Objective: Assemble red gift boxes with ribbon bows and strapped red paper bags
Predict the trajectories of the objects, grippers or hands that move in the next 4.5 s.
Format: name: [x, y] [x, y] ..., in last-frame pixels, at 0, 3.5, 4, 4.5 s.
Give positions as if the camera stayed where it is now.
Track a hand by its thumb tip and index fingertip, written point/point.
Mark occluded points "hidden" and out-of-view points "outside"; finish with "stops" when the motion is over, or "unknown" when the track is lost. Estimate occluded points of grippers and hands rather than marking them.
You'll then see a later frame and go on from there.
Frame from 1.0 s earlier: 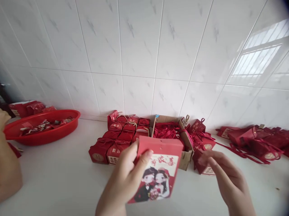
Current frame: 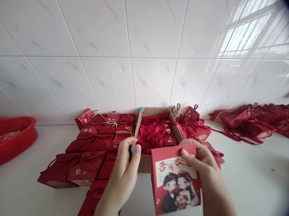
short dark red handle strap: hidden outside [170, 206] [193, 189]
right hand: [182, 152]/[183, 155] outside [173, 208]/[166, 209] [192, 179]/[188, 172]

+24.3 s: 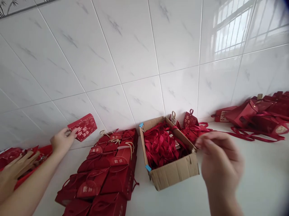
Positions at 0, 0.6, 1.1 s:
red paper bag with gold floral print: [83, 127] outside outside
left hand: [76, 127]/[73, 129] outside [138, 210]/outside
right hand: [205, 141]/[206, 139] [171, 179]/[174, 178] [188, 204]/[176, 193]

